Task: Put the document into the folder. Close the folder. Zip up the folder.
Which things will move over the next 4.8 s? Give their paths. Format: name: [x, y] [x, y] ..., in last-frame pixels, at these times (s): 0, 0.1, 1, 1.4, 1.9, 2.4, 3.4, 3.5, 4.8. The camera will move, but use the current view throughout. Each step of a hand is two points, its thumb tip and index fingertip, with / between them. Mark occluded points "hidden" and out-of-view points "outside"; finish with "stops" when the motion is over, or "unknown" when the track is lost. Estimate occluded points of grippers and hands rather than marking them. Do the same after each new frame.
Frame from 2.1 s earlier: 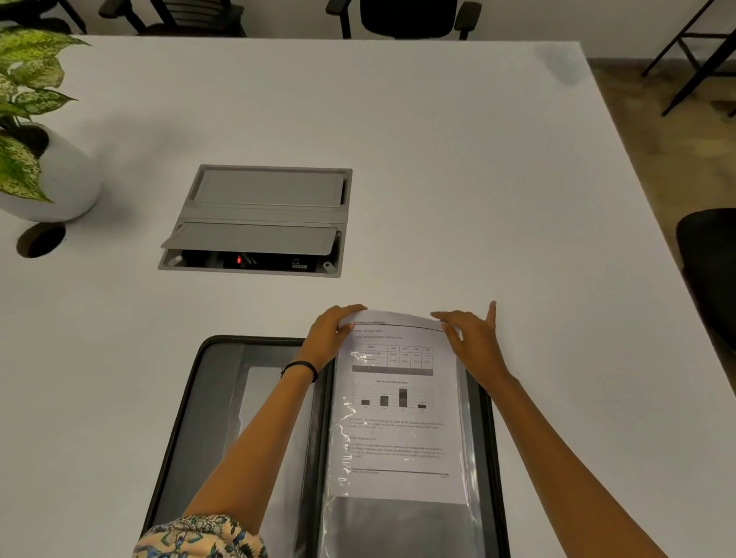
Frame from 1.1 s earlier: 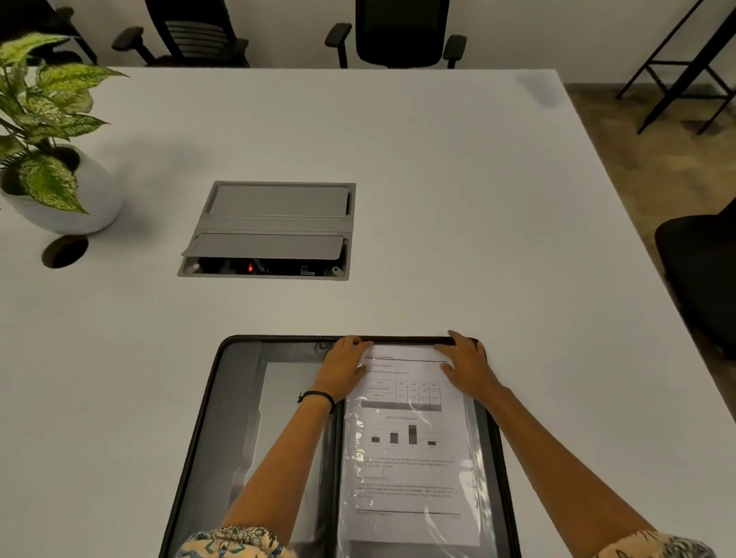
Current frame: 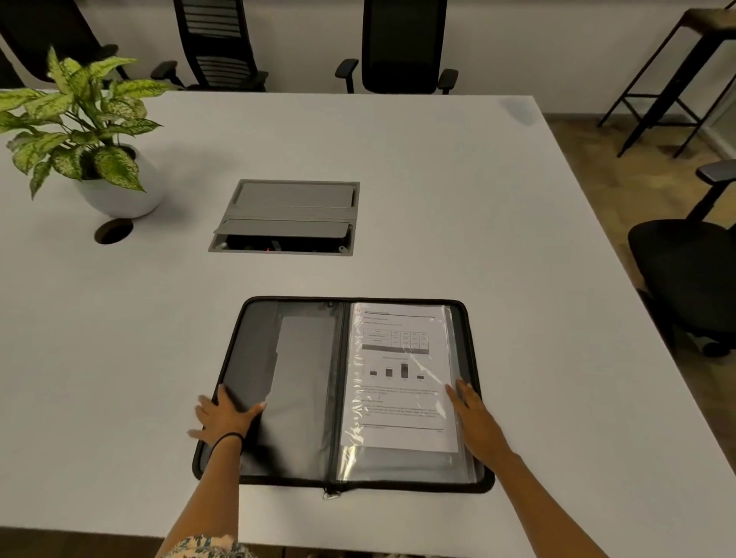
blue zip folder: [343, 391] [342, 390] [348, 381] [394, 382] [419, 375] stops
left hand: [268, 406]/[222, 389] [260, 411]/[220, 392] [239, 325]/[240, 327] [323, 320]/[332, 306] [364, 376]/[370, 366] [353, 423]/[356, 414] [344, 489]/[352, 466] [344, 485]/[350, 466] [339, 468]/[343, 452]
right hand: [457, 415]/[454, 380] [458, 423]/[456, 386] [459, 399]/[457, 381] [423, 373]/[412, 356] [469, 367]/[446, 369] [489, 406]/[483, 404] [364, 503]/[354, 502] [361, 504]/[356, 500] [366, 492]/[368, 501]

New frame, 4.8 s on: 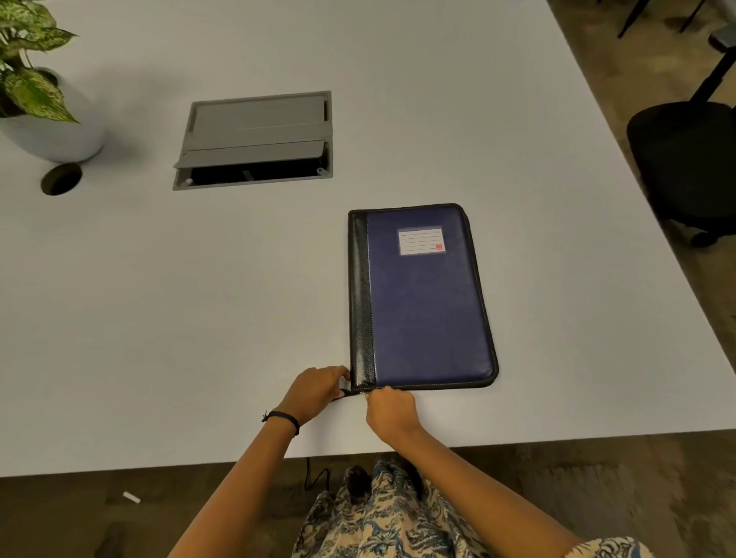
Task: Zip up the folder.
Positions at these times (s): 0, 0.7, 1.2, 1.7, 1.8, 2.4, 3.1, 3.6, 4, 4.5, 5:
left hand: [346, 386]/[348, 372] [358, 396]/[354, 381] [367, 399]/[349, 395] [367, 396]/[348, 392] [366, 397]/[348, 394] [394, 339]/[384, 333] [472, 373]/[470, 381] [478, 378]/[480, 374] [479, 380]/[480, 373] [453, 348]/[498, 324] [449, 338]/[494, 315]
right hand: [374, 404]/[377, 411] [407, 424]/[413, 420] [404, 432]/[408, 424] [440, 425]/[444, 424] [468, 411]/[462, 422] [498, 403]/[501, 409] [502, 395]/[509, 396] [503, 383]/[508, 382] [502, 370]/[505, 368] [506, 359]/[499, 358] [502, 357]/[499, 352]

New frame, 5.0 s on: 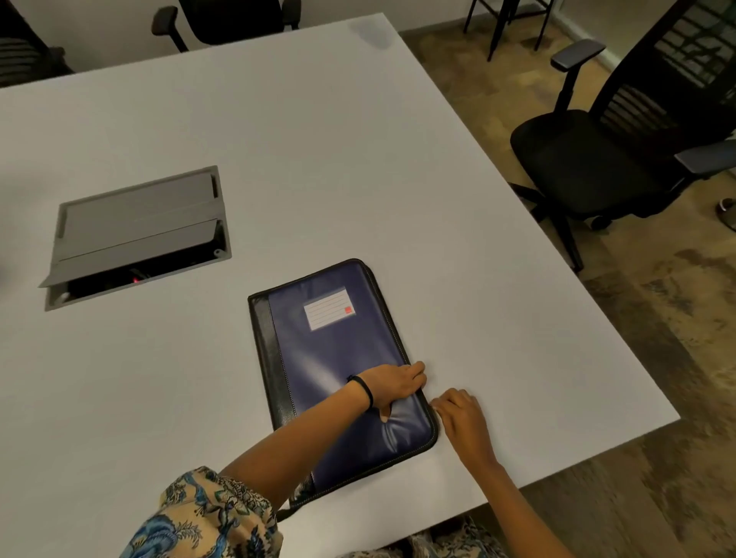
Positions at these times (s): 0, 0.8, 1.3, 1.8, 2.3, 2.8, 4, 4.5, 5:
left hand: [380, 411]/[420, 372] [380, 394]/[409, 362] [385, 397]/[413, 360] [387, 393]/[418, 358] [392, 420]/[422, 394] [362, 301]/[347, 262] [375, 264]/[362, 271] [369, 259]/[364, 268] [358, 259]/[357, 267]
right hand: [438, 414]/[433, 410] [428, 382]/[422, 379] [414, 355]/[406, 355] [396, 318]/[392, 324] [394, 286]/[391, 290] [392, 288]/[388, 290] [369, 261]/[364, 262] [375, 258]/[370, 259] [369, 267]/[371, 274]

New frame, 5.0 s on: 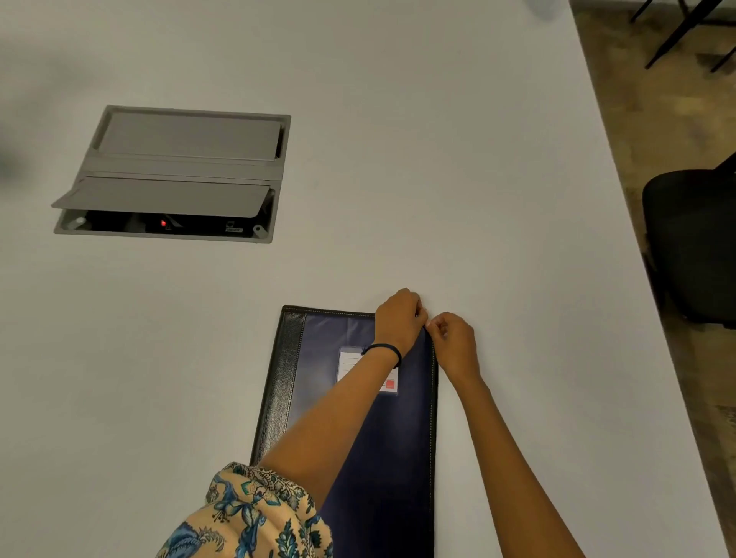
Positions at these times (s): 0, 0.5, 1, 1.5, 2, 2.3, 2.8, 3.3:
blue zip folder: [348, 437] [349, 437] [349, 438] [349, 435] [348, 442] [345, 450] [343, 460] [314, 443]
left hand: [419, 308]/[414, 314] [373, 298]/[373, 306] [316, 295]/[318, 307] [279, 300]/[281, 309] [282, 312]/[276, 310] [282, 372]/[268, 352] [257, 508]/[246, 499] [232, 492]/[218, 479]
right hand: [429, 321]/[428, 330] [431, 320]/[433, 329] [432, 320]/[433, 328] [434, 321]/[432, 330] [439, 359]/[436, 352] [446, 426]/[446, 415] [420, 486]/[435, 456] [390, 467]/[406, 431]

